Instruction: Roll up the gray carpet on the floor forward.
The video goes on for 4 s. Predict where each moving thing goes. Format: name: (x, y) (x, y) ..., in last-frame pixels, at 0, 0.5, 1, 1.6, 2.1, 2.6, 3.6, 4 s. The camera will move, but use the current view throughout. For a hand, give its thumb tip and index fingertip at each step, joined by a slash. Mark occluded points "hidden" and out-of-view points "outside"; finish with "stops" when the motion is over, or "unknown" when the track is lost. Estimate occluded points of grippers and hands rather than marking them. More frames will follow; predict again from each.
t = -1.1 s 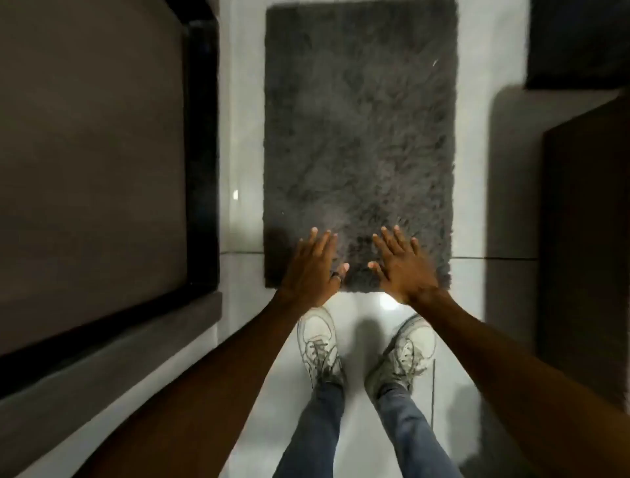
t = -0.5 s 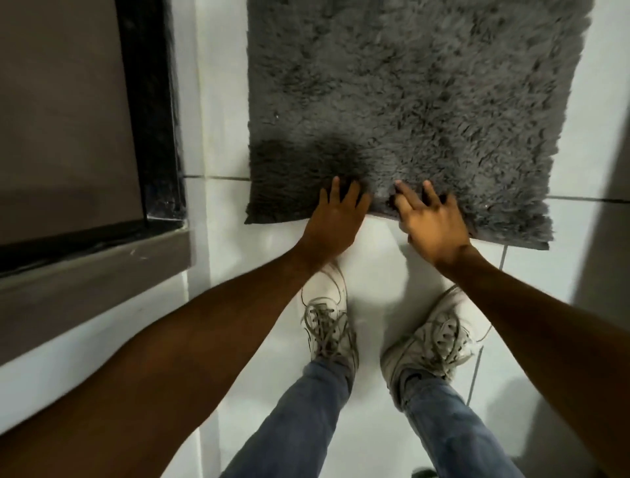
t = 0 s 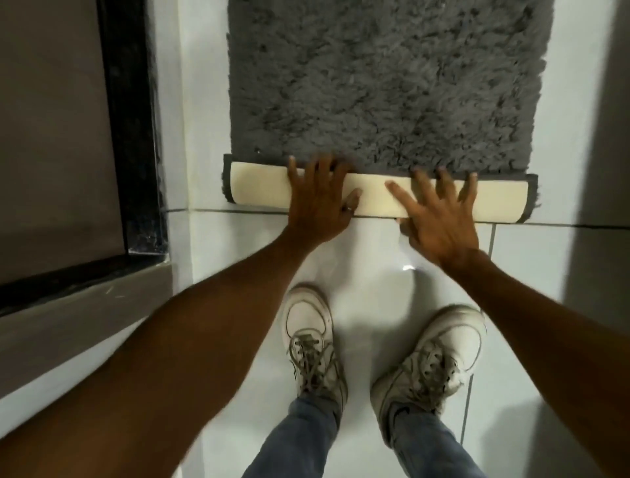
gray shaggy carpet with cream backing: (384, 108) (394, 92) (388, 106) (389, 83) (410, 137) (423, 131) (434, 92) (417, 176)
left hand: (350, 192)/(339, 170) (348, 188)/(327, 157) (369, 195)/(355, 155) (371, 169)/(354, 132) (375, 272)/(386, 231) (398, 222)/(388, 175) (406, 195)/(389, 142) (393, 268)/(396, 218)
right hand: (404, 228)/(394, 186) (416, 193)/(430, 165) (380, 180)/(393, 132) (403, 172)/(397, 132) (407, 267)/(406, 222) (408, 266)/(419, 200) (433, 193)/(444, 137) (460, 233)/(425, 193)

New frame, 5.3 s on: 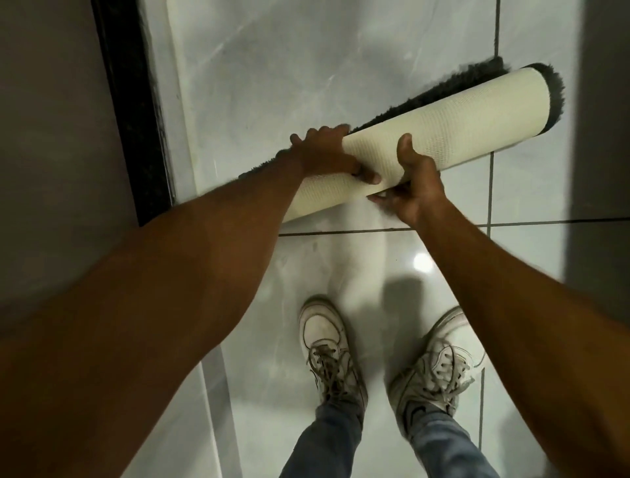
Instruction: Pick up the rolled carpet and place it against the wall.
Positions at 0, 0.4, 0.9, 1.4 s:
gray shaggy carpet with cream backing: (404, 143) outside hidden hidden
left hand: (374, 183)/(350, 129) (343, 178)/(337, 42) unknown
right hand: (398, 139)/(395, 155) (376, 78)/(449, 56) unknown

